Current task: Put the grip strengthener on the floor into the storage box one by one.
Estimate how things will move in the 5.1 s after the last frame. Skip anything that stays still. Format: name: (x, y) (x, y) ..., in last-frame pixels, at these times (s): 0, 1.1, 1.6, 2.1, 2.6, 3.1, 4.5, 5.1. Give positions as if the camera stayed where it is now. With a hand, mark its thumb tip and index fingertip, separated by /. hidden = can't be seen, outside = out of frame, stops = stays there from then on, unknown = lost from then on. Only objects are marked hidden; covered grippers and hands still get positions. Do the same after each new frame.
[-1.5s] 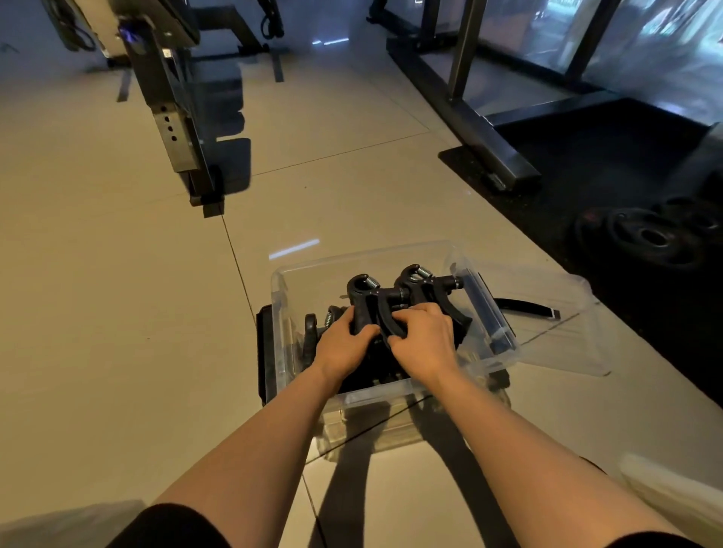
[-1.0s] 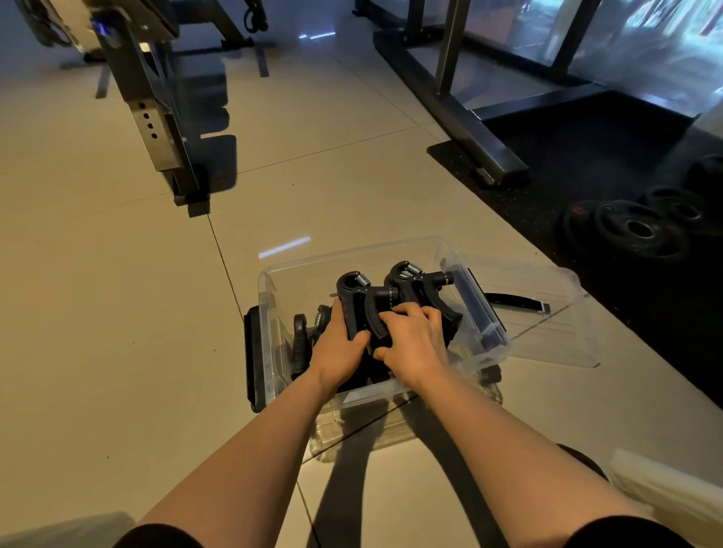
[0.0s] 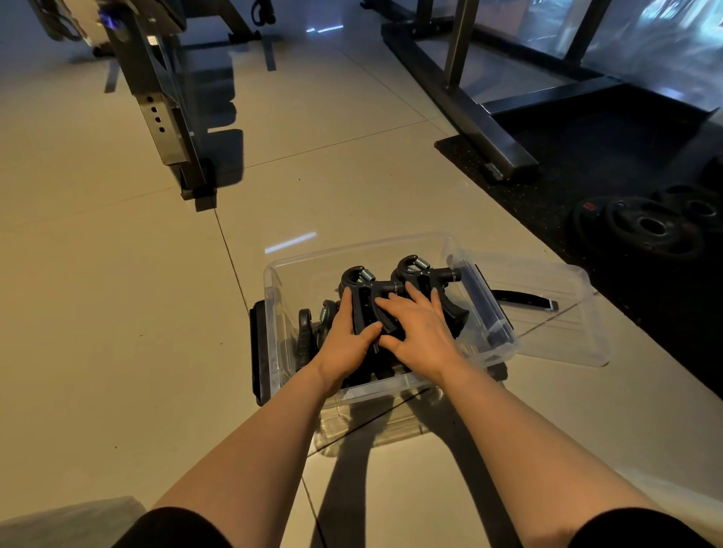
black grip strengthener: hidden hidden outside outside outside outside (216, 383) (299, 311)
left hand: (378, 324)/(354, 283) outside unknown
right hand: (375, 329)/(376, 289) outside/(18, 285) outside outside outside outside (267, 474)/(292, 331) (315, 354)/(328, 312)

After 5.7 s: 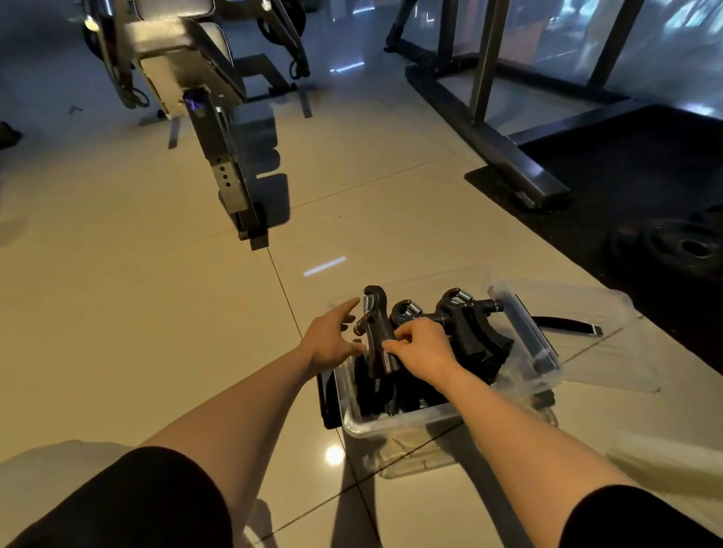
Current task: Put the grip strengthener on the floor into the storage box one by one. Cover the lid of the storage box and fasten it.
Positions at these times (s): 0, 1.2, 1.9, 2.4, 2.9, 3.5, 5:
black grip strengthener: (377, 332) (365, 360) (371, 352) (368, 372) (368, 368) (371, 359) (372, 359)
left hand: (367, 350)/(357, 296) (398, 368)/(364, 309) (364, 325)/(363, 307) (370, 396)/(352, 323) (387, 384)/(356, 326) (350, 322)/(355, 310) (362, 340)/(365, 320)
right hand: (384, 344)/(396, 356) (395, 336)/(402, 313) (395, 337)/(401, 315) (395, 337)/(401, 316) (395, 338)/(401, 317) (392, 337)/(402, 311) (388, 356)/(391, 309)

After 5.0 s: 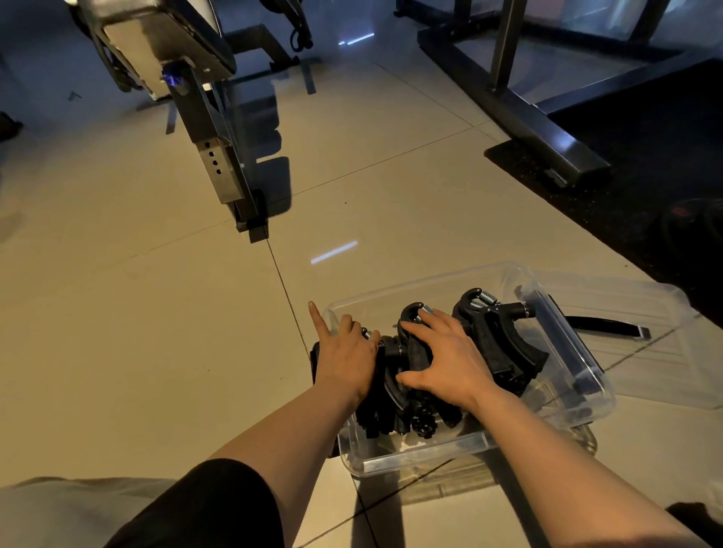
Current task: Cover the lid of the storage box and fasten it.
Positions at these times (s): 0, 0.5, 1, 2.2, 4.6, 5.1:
clear plastic lid with black handle: (610, 332) (610, 332) (610, 332) (600, 327) (443, 332) (448, 345)
left hand: (367, 351)/(370, 327) (434, 317)/(444, 278) (639, 315)/(645, 274) (605, 341)/(634, 312) (463, 338)/(473, 308) (452, 363)/(458, 319)
right hand: (397, 373)/(400, 316) (466, 333)/(466, 295) outside (698, 356)/outside (580, 343)/(568, 323) (585, 361)/(579, 330)

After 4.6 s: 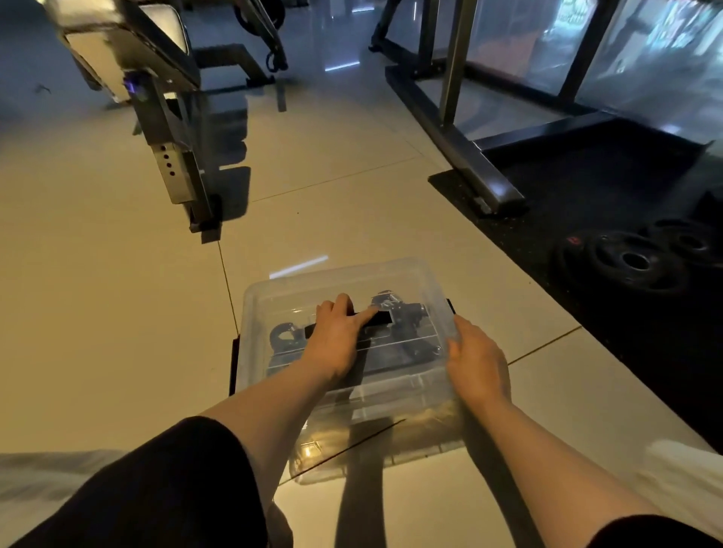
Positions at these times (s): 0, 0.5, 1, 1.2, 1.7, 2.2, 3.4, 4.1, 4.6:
clear plastic lid with black handle: (348, 324) (351, 336) (351, 342) stops
left hand: (361, 328)/(373, 304) (350, 350)/(360, 313) (378, 367)/(368, 327) (444, 355)/(433, 313) (454, 354)/(445, 311) (455, 352)/(444, 312) (240, 377)/(251, 392) (260, 397)/(235, 356) (258, 395)/(233, 358)
right hand: (452, 336)/(448, 320) (455, 350)/(456, 326) (461, 342)/(473, 318) (461, 337)/(486, 320) (453, 336)/(478, 322) (452, 338)/(452, 326) (246, 372)/(248, 335) (267, 365)/(274, 332) (269, 365)/(274, 334)

